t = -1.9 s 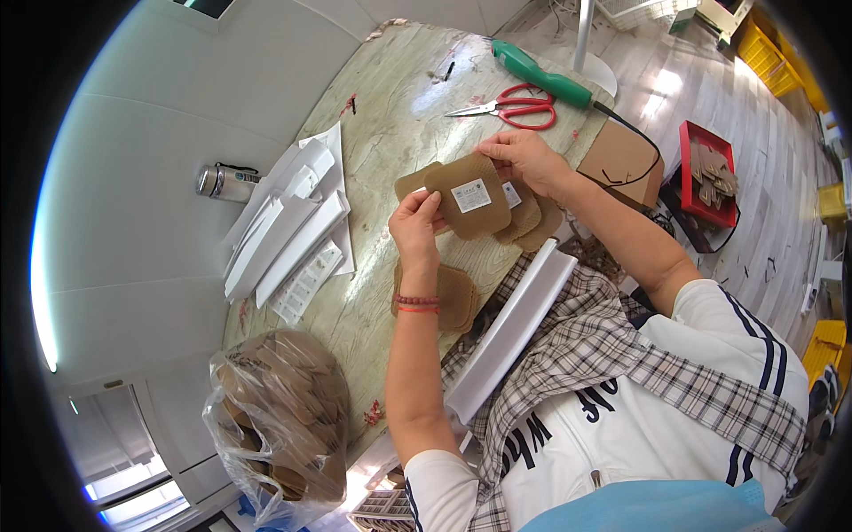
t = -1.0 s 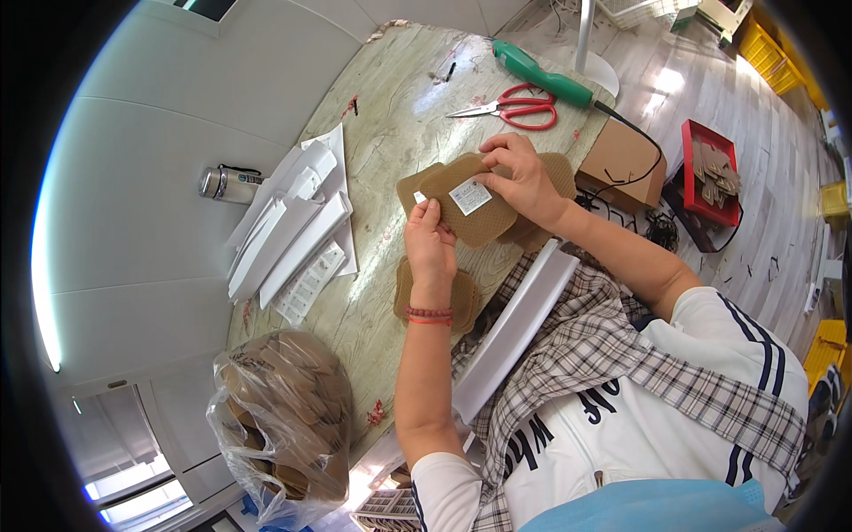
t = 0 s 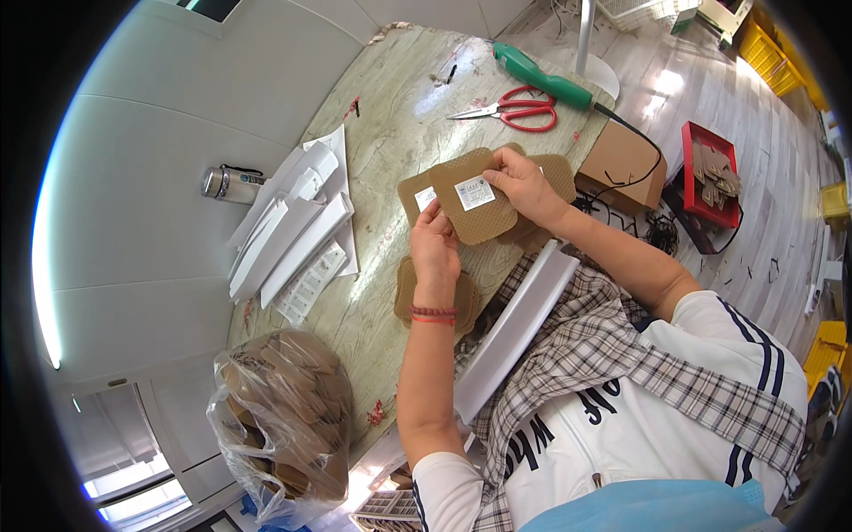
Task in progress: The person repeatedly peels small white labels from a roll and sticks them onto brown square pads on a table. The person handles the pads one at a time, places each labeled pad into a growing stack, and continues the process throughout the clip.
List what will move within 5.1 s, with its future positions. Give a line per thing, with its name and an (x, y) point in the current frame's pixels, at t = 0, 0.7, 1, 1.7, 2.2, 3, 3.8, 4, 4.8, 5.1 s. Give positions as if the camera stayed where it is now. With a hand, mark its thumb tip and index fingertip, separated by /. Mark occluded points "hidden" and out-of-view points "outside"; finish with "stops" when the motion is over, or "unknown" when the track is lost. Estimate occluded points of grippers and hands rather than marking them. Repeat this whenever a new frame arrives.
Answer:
brown square pad: (473, 196) (470, 195) (470, 194) (465, 204) (454, 206) (411, 208) (374, 199) (399, 192) (416, 221) (416, 221)
left hand: (435, 205)/(440, 195) (452, 226)/(438, 189) (451, 223)/(442, 188) (437, 205)/(439, 196) (422, 210)/(429, 202) (388, 222)/(387, 210) (359, 210)/(356, 199) (382, 203)/(376, 190) (463, 367)/(457, 359) (496, 383)/(474, 367)
right hand: (484, 174)/(485, 171) (482, 173)/(481, 171) (480, 172)/(480, 170) (474, 180)/(479, 181) (476, 186)/(479, 182) (513, 188)/(525, 155) (517, 201)/(523, 164) (517, 200)/(518, 159) (498, 233)/(490, 211) (514, 337)/(502, 324)

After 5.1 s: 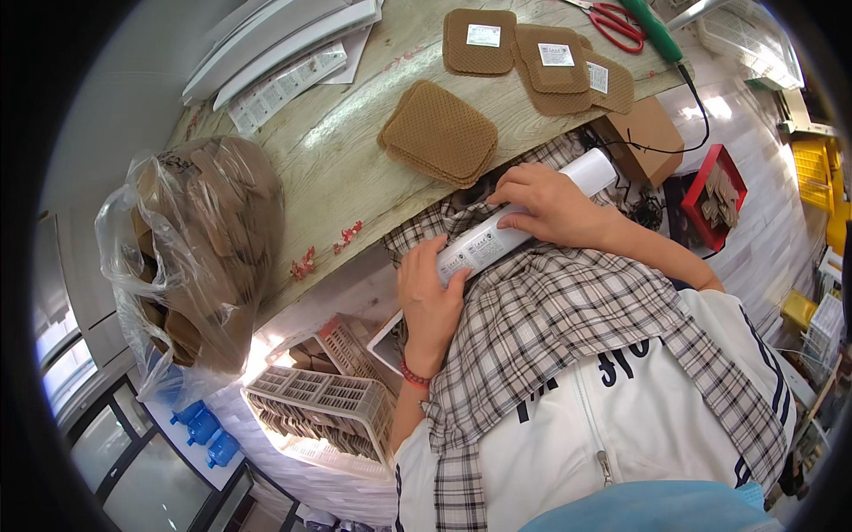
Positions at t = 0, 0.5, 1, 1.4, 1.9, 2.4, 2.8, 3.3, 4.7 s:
brown square pad: (441, 129) (441, 129) (441, 129) (441, 129) (441, 129) (441, 129) (441, 129) (441, 129) (457, 136)
long white label strip: (506, 230) (509, 234) (507, 231) (516, 224) (539, 216) (539, 216) (539, 216) (539, 216) (531, 214)
small white label: hidden (485, 247) (490, 244) (491, 238) (473, 144) (470, 143) (470, 145) (467, 145) (456, 137)
left hand: (462, 270)/(445, 242) (476, 267)/(469, 239) (478, 266)/(471, 238) (487, 268)/(477, 235) (482, 233)/(470, 188) (496, 228)/(481, 176) (498, 229)/(481, 176) (500, 229)/(481, 177) (480, 250)/(461, 219)
right hand: (506, 224)/(498, 204) (503, 243)/(498, 228) (505, 241)/(507, 235) (513, 235)/(515, 229) (471, 118)/(476, 119) (464, 120)/(470, 117) (462, 120)/(468, 116) (464, 122)/(471, 115) (454, 105)/(461, 97)

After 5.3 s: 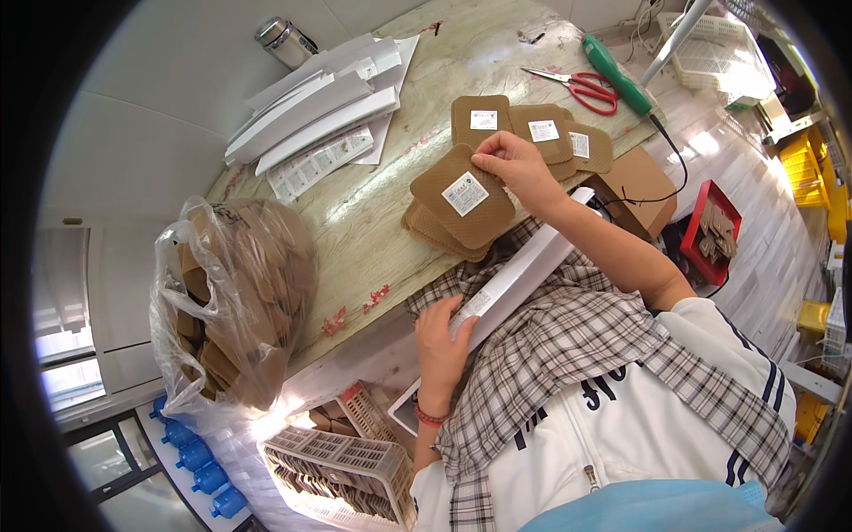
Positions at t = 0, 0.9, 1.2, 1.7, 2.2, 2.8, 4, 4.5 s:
brown square pad: (462, 197) (442, 234) (443, 236) (429, 226) (440, 228) (440, 226) (448, 213) (448, 207)
small white label: (465, 194) (447, 232) (448, 234) (452, 235) (451, 228) (449, 226) (453, 212) (456, 208)
left hand: (473, 320)/(459, 300) (412, 227)/(427, 206) (413, 222)/(426, 203) (391, 217)/(406, 201) (397, 215)/(423, 199) (436, 223)/(431, 202) (456, 225)/(433, 198) (451, 218)/(429, 192)
right hand: (473, 158)/(477, 158) (457, 215)/(452, 200) (454, 219)/(455, 208) (460, 222)/(461, 217) (453, 206)/(457, 201) (451, 206)/(458, 197) (461, 182)/(458, 189) (465, 180)/(462, 184)

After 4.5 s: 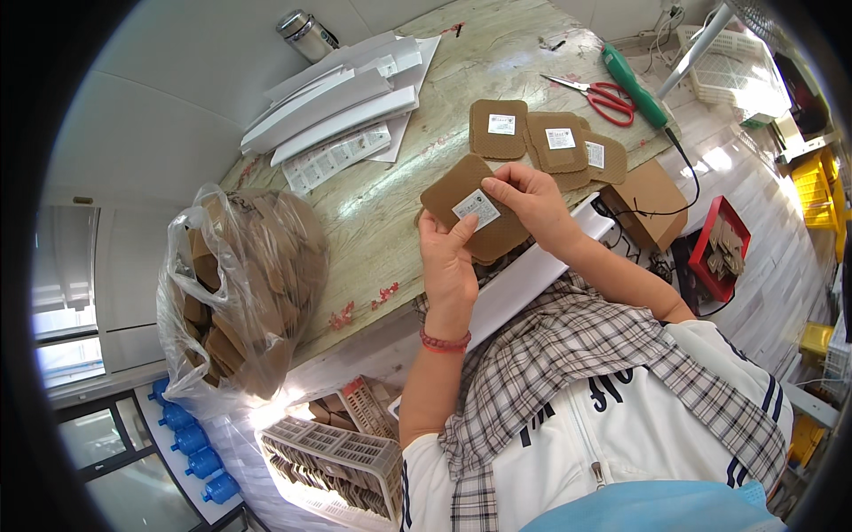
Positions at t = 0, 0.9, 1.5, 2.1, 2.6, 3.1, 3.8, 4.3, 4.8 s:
brown square pad: (475, 209) (474, 211) (450, 213) (444, 220) (459, 225) (462, 224) (470, 223) (450, 214) (457, 212)
brown square pad: hidden hidden (498, 191) hidden hidden hidden hidden (486, 210) (486, 210)
small white label: (475, 210) (473, 212) (451, 213) (446, 222) (460, 225) (463, 224) (470, 223) (465, 239) (465, 220)
left hand: (470, 219)/(449, 192) (477, 216)/(454, 192) (412, 220)/(426, 201) (402, 227)/(418, 208) (419, 208)/(443, 191) (420, 205)/(447, 190) (426, 205)/(451, 190) (409, 207)/(432, 192) (411, 203)/(436, 189)
right hand: (486, 183)/(482, 187) (491, 180)/(484, 181) (500, 160)/(493, 171) (464, 206)/(461, 191) (468, 210)/(472, 200) (473, 207)/(477, 201) (477, 207)/(478, 195) (485, 238)/(492, 235) (471, 203)/(474, 199)

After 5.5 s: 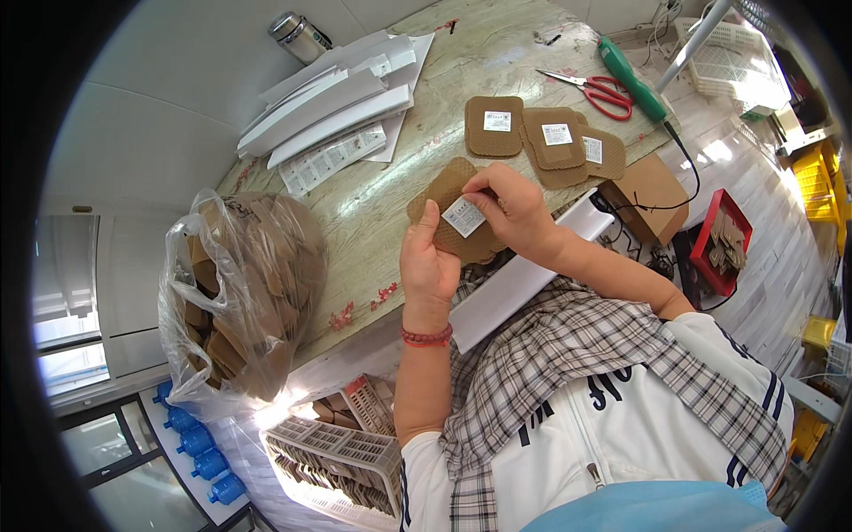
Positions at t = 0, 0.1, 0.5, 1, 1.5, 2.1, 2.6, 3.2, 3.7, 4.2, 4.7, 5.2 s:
brown square pad: (461, 213) (461, 212) (461, 212) (462, 211) (502, 224) (551, 167) stops
long white label strip: (510, 287) (510, 287) (510, 287) (510, 287) (510, 287) (509, 295) (522, 296) (524, 292) (530, 288) (533, 276) (552, 266) (552, 266)
small white label: (463, 215) (465, 215) (464, 215) (466, 214) (502, 225) (544, 168) stops
small white label: hidden hidden hidden hidden hidden (492, 315) (501, 315) (500, 314) (501, 314) (504, 295) (503, 224) (507, 227)
left hand: (426, 203)/(445, 187) (444, 208)/(448, 187) (454, 211)/(449, 190) (456, 213)/(450, 190) (493, 240)/(475, 211) (478, 327)/(464, 310) (487, 332)/(482, 313) (485, 328)/(482, 311) (483, 327)/(481, 310) (482, 323)/(484, 304) (493, 284)/(497, 248) (500, 286)/(501, 254)
right hand: (469, 197)/(474, 190) (470, 196)/(475, 190) (469, 194)/(465, 171) (471, 191)/(478, 154) (505, 203)/(502, 196) (517, 282)/(512, 268) (519, 309)/(514, 297) (516, 305)/(514, 296) (514, 306)/(515, 300) (523, 281)/(525, 277) (507, 208)/(512, 207) (508, 208)/(514, 207)

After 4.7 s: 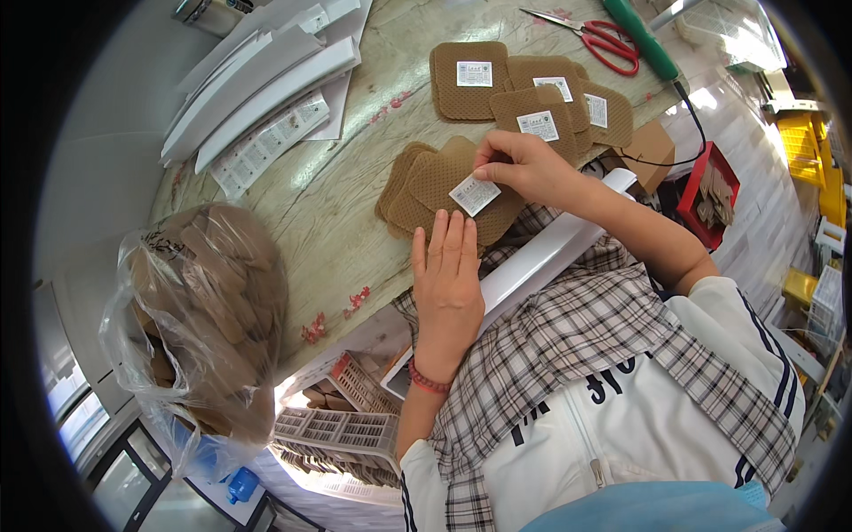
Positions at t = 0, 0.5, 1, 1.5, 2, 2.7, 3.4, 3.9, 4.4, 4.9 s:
stack of brown pads: (405, 193) (405, 193) (405, 193) (405, 193) (405, 193) (425, 203) (448, 216) stops
left hand: (469, 261)/(469, 222) (477, 263)/(475, 227) (484, 262)/(475, 215) (498, 266)/(479, 210) (493, 259)/(474, 208) (423, 210)/(408, 188) (416, 206)/(404, 178) (472, 219)/(444, 171) (469, 218)/(443, 169) (453, 233)/(452, 215)
right hand: (476, 174)/(482, 173) (478, 174)/(484, 172) (477, 174)/(482, 170) (477, 182)/(475, 161) (485, 160)/(484, 143) (471, 175)/(466, 161) (472, 180)/(472, 156) (471, 175)/(477, 164) (489, 189)/(493, 185) (480, 158)/(483, 156)

